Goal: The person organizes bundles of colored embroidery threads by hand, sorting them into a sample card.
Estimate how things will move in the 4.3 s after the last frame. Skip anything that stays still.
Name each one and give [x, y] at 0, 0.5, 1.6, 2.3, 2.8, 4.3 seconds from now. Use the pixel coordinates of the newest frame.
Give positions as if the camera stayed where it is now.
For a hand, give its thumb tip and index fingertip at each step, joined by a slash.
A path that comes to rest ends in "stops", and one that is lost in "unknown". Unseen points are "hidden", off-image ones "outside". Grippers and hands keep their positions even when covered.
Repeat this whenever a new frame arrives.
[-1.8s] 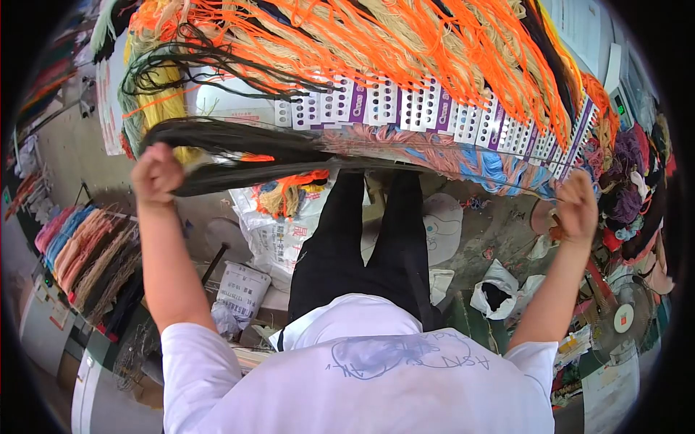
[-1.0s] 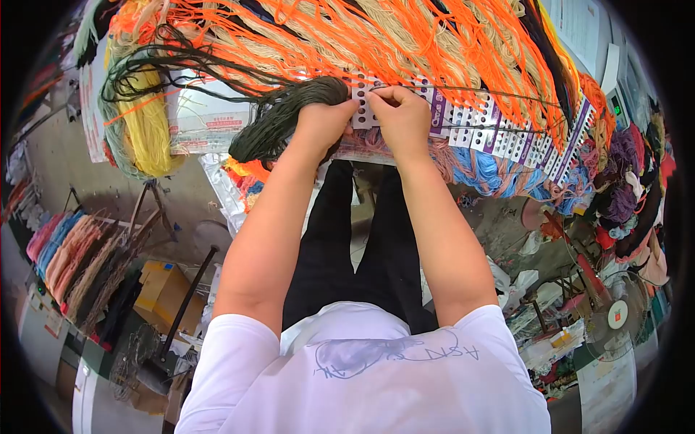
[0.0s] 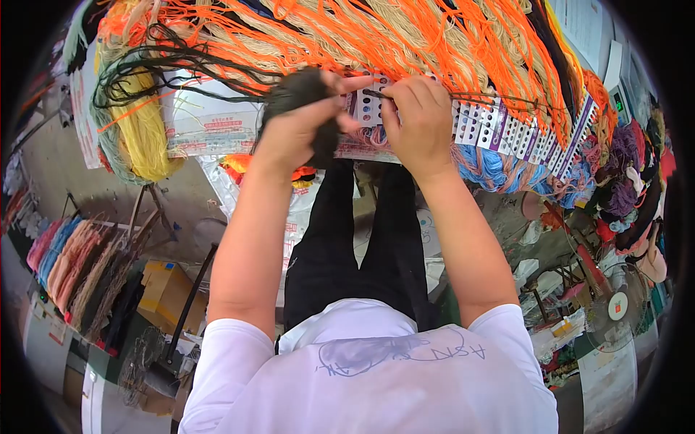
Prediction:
dark green thread bundle: [295, 100] [171, 136] [279, 131] [169, 167] [308, 102] [191, 113]
dark green thread strand: [467, 98] [231, 85] hidden hidden hidden hidden
dark green thread strand: hidden hidden [344, 143] [599, 211] [487, 94] [268, 60]
left hand: [332, 101]/[330, 92] [123, 86]/[124, 93] [335, 137]/[349, 99] [96, 155]/[97, 149] [375, 99]/[378, 90] [143, 49]/[145, 53]
right hand: [391, 98]/[395, 92] [394, 93]/[398, 86] [362, 156]/[348, 158] [617, 218]/[617, 223] [393, 91]/[396, 94] [405, 96]/[410, 83]

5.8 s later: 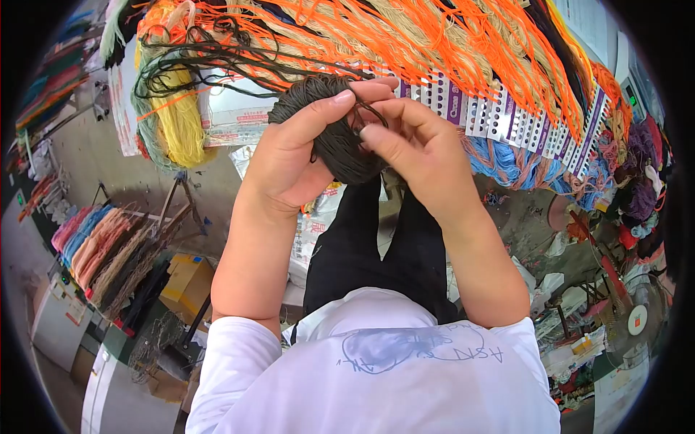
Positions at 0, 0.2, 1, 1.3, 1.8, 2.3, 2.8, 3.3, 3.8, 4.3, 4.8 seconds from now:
dark green thread bundle: [320, 114] [319, 112] [309, 94] [339, 94] [341, 94] [361, 84] [224, 104] [333, 108] [330, 104] [337, 101] [342, 92]
dark green thread strand: [371, 112] [369, 108] [477, 82] [497, 80] [494, 83] [512, 100] [301, 62] hidden hidden hidden hidden
dark green thread strand: hidden hidden hidden hidden hidden hidden hidden hidden [387, 117] [392, 123] [398, 107]
left hand: [336, 91]/[381, 86] [335, 87]/[375, 81] [376, 82]/[378, 78] [413, 96]/[409, 98] [411, 90]/[412, 96] [403, 91]/[400, 82] [180, 52]/[178, 58] [354, 85]/[393, 78] [374, 102]/[388, 83] [389, 111]/[393, 81] [382, 117]/[404, 75]
right hand: [372, 129]/[364, 125] [378, 132]/[372, 127] [538, 128]/[535, 119] [423, 92]/[424, 92] [426, 104]/[426, 95] [442, 98]/[443, 92] [440, 96]/[444, 89] [374, 129]/[377, 112] [401, 124]/[390, 129] [396, 138]/[395, 138] [418, 132]/[408, 129]

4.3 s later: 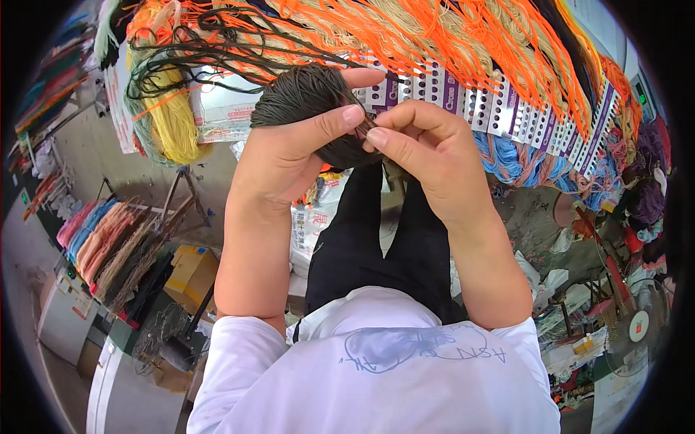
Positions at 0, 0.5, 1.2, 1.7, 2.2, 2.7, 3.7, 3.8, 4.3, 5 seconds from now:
dark green thread bundle: [304, 101] [308, 92] [312, 90] [243, 109] [334, 65] [341, 77] [297, 55] [256, 85] [305, 95] [270, 101]
dark green thread strand: [367, 122] [372, 104] [377, 102] [471, 140] [534, 73] [517, 92] [382, 74] [350, 62] hidden hidden
left hand: [359, 110]/[368, 75] [348, 118]/[379, 68] [381, 115]/[369, 56] [205, 114]/[203, 128] [396, 83]/[400, 74] [420, 87]/[420, 90] [319, 53]/[316, 57] [225, 44]/[227, 48] [333, 78]/[369, 70] [311, 96]/[332, 95]
right hand: [372, 139]/[372, 138] [395, 132]/[385, 128] [392, 129]/[390, 124] [586, 160]/[583, 156] [497, 105]/[494, 98] [430, 93]/[431, 91] [443, 94]/[446, 82] [443, 94]/[445, 80] [360, 130]/[368, 88] [364, 145]/[350, 143]

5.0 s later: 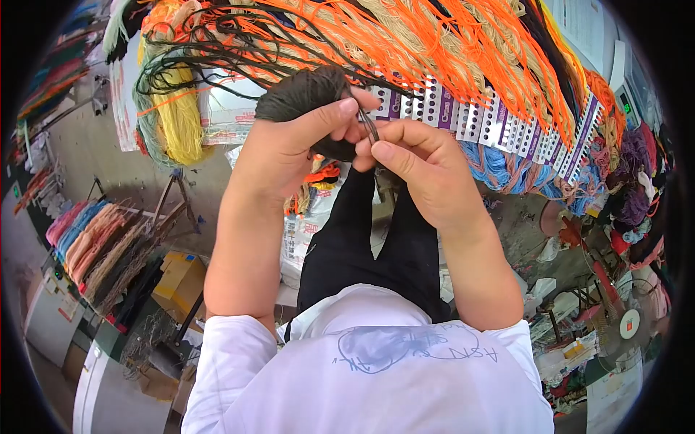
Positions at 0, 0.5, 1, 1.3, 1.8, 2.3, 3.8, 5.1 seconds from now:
dark green thread bundle: [306, 100] [206, 132] [355, 100] [370, 95] [366, 79] [391, 90] hidden hidden
dark green thread strand: [367, 125] [617, 234] [510, 103] [510, 102] [510, 103] [519, 112] hidden hidden
left hand: [344, 100]/[359, 101] [141, 99]/[143, 108] [425, 103]/[427, 98] [427, 102]/[427, 110] [400, 78]/[403, 77] [430, 91]/[421, 94] unknown
right hand: [385, 144]/[371, 142] [636, 240]/[635, 239] [441, 99]/[442, 100] [442, 99]/[444, 100] [450, 109]/[449, 96] [452, 105]/[456, 97] outside unknown

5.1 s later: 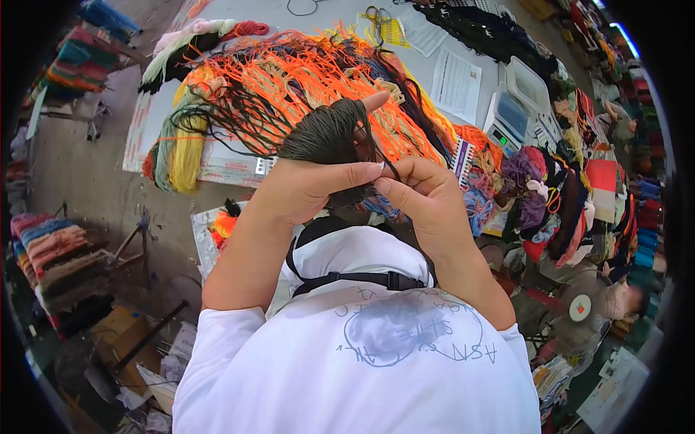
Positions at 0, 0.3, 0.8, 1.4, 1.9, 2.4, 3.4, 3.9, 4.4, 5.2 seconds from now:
dark green thread bundle: [326, 136] [375, 146] [452, 165] [491, 182] [500, 183] [352, 168] [314, 143] [313, 145] [305, 142] [276, 127]
dark green thread strand: [382, 157] [427, 164] [484, 177] [513, 193] [518, 198] [501, 199] [437, 159] [421, 159] [415, 161] [327, 140]
left hand: [378, 172]/[379, 104] [427, 181]/[419, 116] [492, 191]/[474, 133] [514, 207]/[500, 149] [519, 209]/[509, 157] [296, 159]/[299, 173] [360, 161]/[362, 160] [361, 166]/[361, 167] [330, 147]/[335, 145] [269, 97]/[268, 99]
right hand: [382, 185]/[381, 181] [433, 189]/[431, 183] [493, 193]/[486, 190] [520, 205]/[514, 205] [523, 210]/[520, 208] [548, 212]/[543, 214] [387, 164]/[388, 164] [368, 165]/[368, 166] [378, 171]/[378, 163] [377, 168]/[377, 164]

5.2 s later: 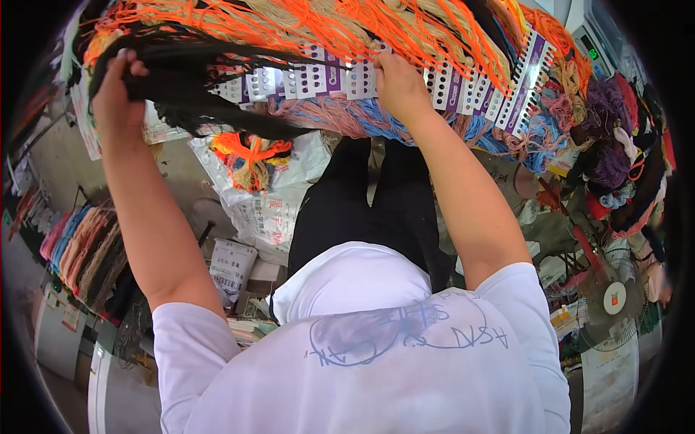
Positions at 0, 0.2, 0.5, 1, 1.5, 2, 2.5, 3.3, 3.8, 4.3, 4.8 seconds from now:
dark green thread bundle: [163, 81] [143, 105] [151, 186] [137, 317] [138, 324] [131, 330] [122, 372] [125, 378] [137, 384] [133, 381] [146, 369]
left hand: [127, 54]/[129, 56] [101, 62]/[114, 53] [171, 202]/[223, 186] [260, 416]/[191, 185] [270, 426]/[146, 197] [264, 432]/[169, 307] outside/[84, 346] outside/[85, 392] outside/[128, 398] outside/[109, 386] outside/[181, 276]
right hand: [381, 71]/[380, 64] [374, 71]/[376, 64] [274, 241]/[281, 184] [346, 352]/[311, 323] [333, 370]/[297, 341] [328, 372]/[301, 344] [326, 411]/[315, 392] [306, 433]/[272, 411] outside/[286, 425] [296, 422]/[291, 403] [332, 391]/[325, 357]

